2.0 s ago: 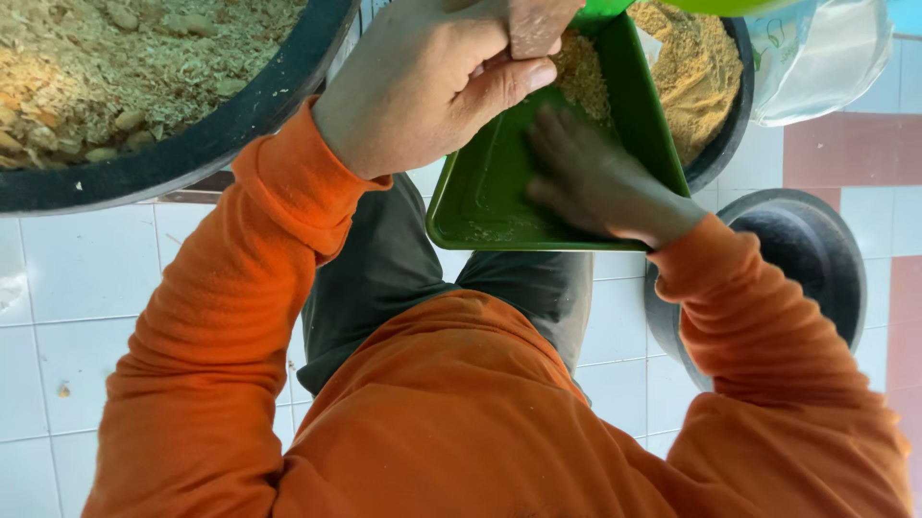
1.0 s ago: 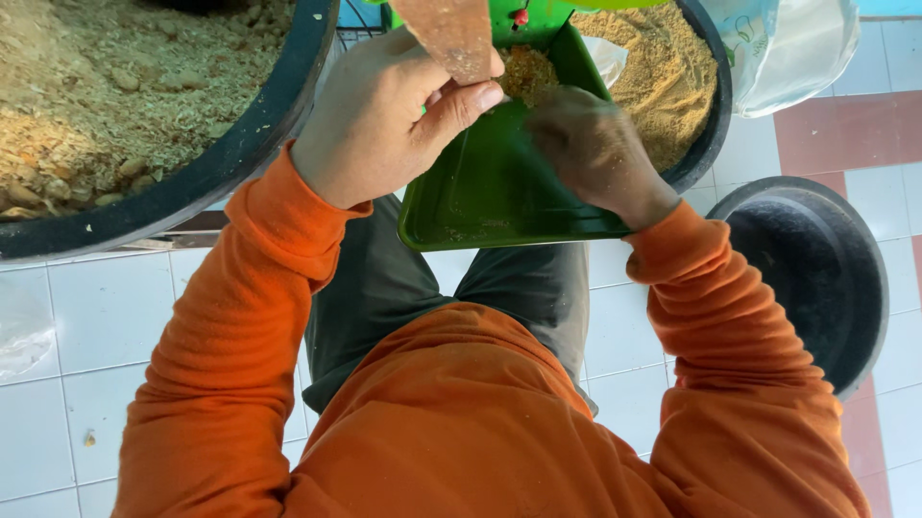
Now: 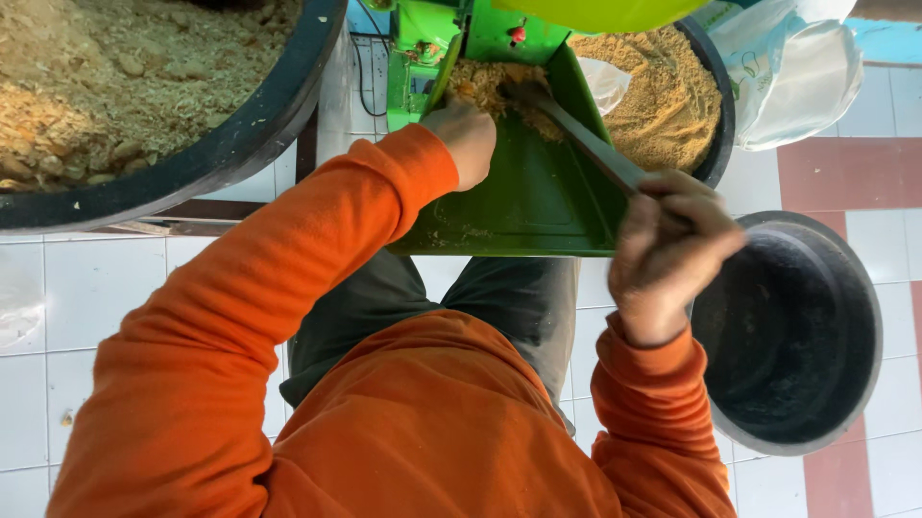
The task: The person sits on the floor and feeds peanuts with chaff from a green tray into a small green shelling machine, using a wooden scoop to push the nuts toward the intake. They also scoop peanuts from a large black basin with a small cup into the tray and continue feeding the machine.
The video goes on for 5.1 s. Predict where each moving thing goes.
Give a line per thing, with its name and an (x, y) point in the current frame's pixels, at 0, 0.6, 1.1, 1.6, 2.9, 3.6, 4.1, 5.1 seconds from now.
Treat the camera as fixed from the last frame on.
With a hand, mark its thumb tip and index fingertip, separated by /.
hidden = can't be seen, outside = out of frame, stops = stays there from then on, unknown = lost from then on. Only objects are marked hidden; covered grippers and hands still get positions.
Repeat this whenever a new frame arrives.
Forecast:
wooden spatula: (598, 151) (667, 162) (575, 164) (556, 168) (545, 125) (609, 197) (565, 137) (519, 138)
left hand: (473, 157)/(463, 158) (493, 146)/(480, 136) (477, 172)/(467, 134) (475, 170)/(458, 136) (449, 173)/(444, 170) (490, 156)/(491, 152) (461, 170)/(466, 162) (465, 197)/(437, 195)
right hand: (654, 204)/(690, 213) (741, 246)/(776, 265) (620, 227)/(660, 234) (579, 238)/(614, 240) (585, 199)/(609, 199) (697, 279)/(735, 293) (590, 210)/(607, 202) (558, 207)/(573, 205)

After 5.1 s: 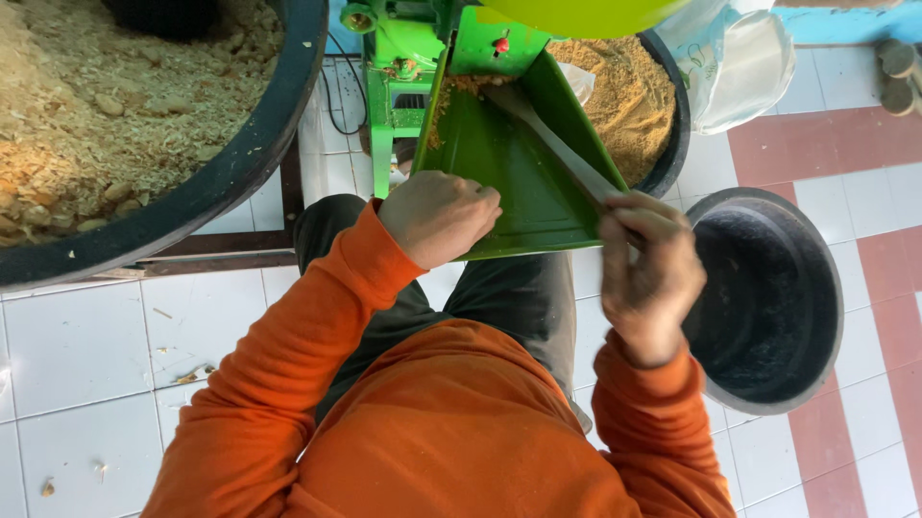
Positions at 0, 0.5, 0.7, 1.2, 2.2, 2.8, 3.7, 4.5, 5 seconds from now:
wooden spatula: (565, 155) (501, 172) (528, 149) (575, 152) (587, 136) (553, 137) (594, 135) (560, 126) (556, 131)
left hand: (500, 212)/(472, 213) (493, 235)/(470, 232) (495, 231)/(472, 226) (493, 216)/(476, 207) (472, 187)/(470, 176) (472, 183)/(471, 175) (475, 188)/(470, 180) (473, 181)/(472, 173) (476, 188)/(471, 177)
right hand: (606, 215)/(625, 212) (537, 235)/(554, 230) (582, 207)/(601, 202) (647, 220)/(664, 223) (647, 200)/(669, 195) (603, 192)/(620, 189) (646, 206)/(666, 204) (582, 180)/(594, 176) (583, 193)/(593, 188)

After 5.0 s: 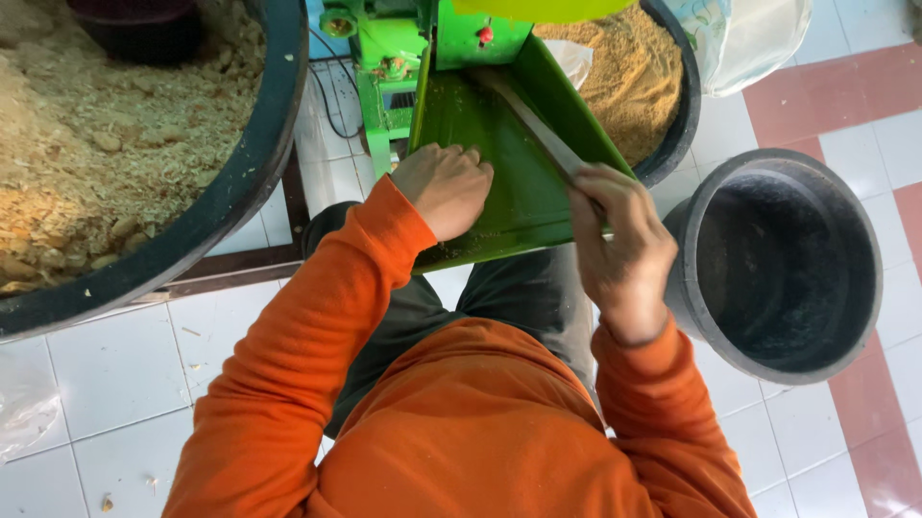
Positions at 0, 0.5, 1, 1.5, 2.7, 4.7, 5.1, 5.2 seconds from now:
wooden spatula: (545, 135) (551, 136) (581, 150) (532, 123) (553, 51) (553, 51) (553, 51) hidden
small dark bowl with maroon inside: (140, 27) (140, 27) (140, 27) hidden hidden (145, 15) outside outside
left hand: (471, 196)/(465, 185) (468, 192)/(460, 188) (493, 195)/(493, 188) (506, 176)/(500, 161) (164, 263)/(142, 243) (82, 154)/(33, 138) (88, 149)/(39, 131) (91, 149)/(42, 132)
right hand: (579, 197)/(588, 192) (593, 198)/(607, 190) (670, 208)/(686, 203) (602, 165)/(608, 144) (575, 179)/(571, 170) (120, 13)/outside outside outside

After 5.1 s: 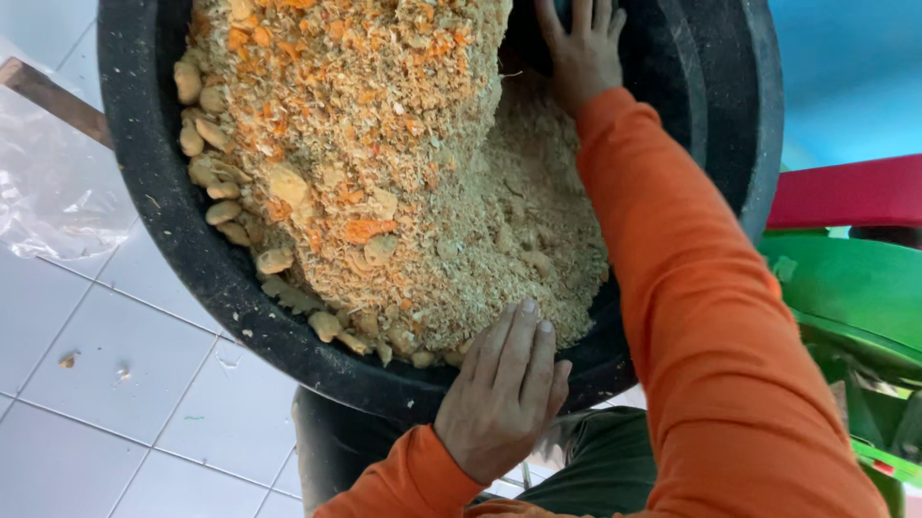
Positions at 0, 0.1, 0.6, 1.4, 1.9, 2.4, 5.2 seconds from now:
small dark bowl with maroon inside: (536, 32) (534, 59) (556, 170) (593, 170) (594, 163) (586, 76) outside
left hand: (561, 367)/(542, 324) (563, 370)/(544, 327) (570, 400)/(551, 363) (570, 405)/(548, 368) (575, 401)/(555, 361) (580, 393)/(562, 352) unknown
right hand: (540, 59)/outside (538, 84)/outside (579, 200)/(552, 118) (602, 203)/(607, 139) (568, 201)/(585, 148) (589, 102)/(584, 37) outside

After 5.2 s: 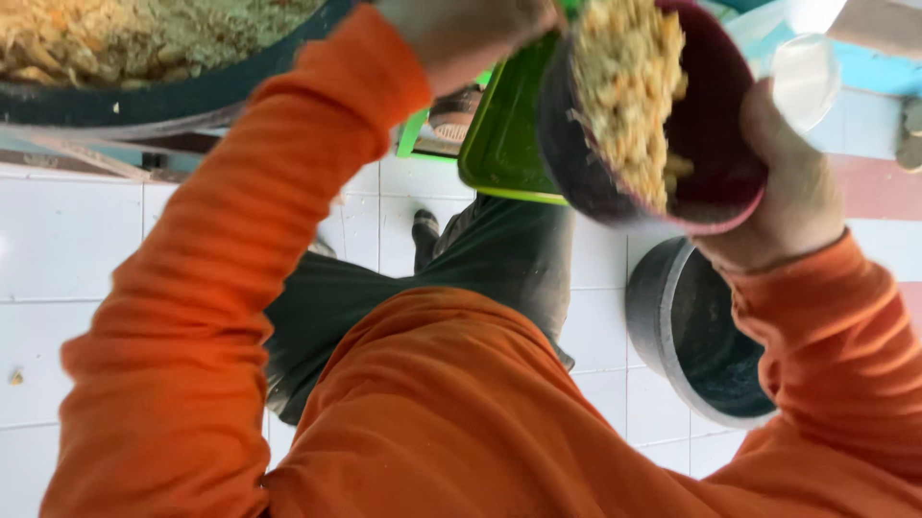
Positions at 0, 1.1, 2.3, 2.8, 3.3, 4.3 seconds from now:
small dark bowl with maroon inside: (653, 115) (733, 128) (654, 92) outside outside outside
right hand: (764, 79)/(685, 42) (844, 110)/(770, 83) (640, 145)/(723, 91) outside outside outside

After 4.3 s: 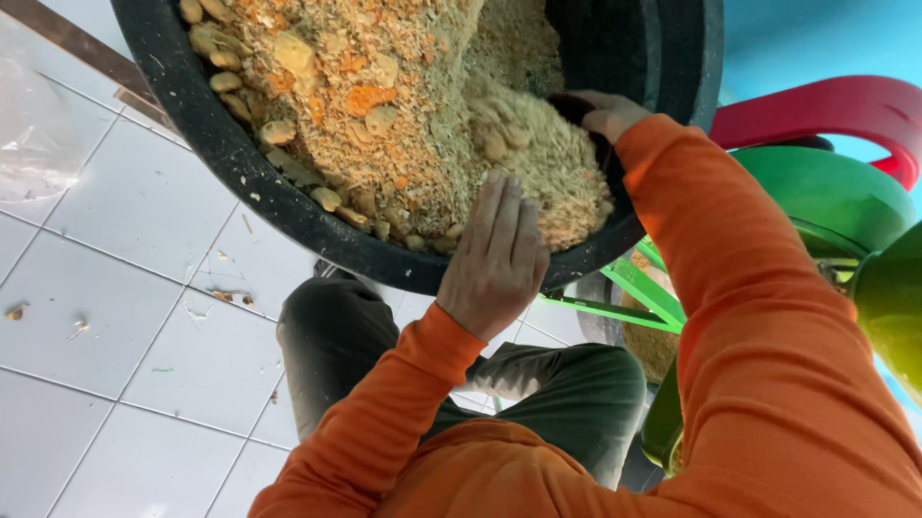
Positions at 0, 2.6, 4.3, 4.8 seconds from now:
small dark bowl with maroon inside: (573, 127) (787, 386) (811, 461) (830, 464)
left hand: (535, 234)/(526, 196) (758, 308)/(762, 302) unknown
right hand: (558, 112)/(534, 81) (888, 404)/(823, 335) (748, 471)/(840, 463) (773, 475)/(877, 475)

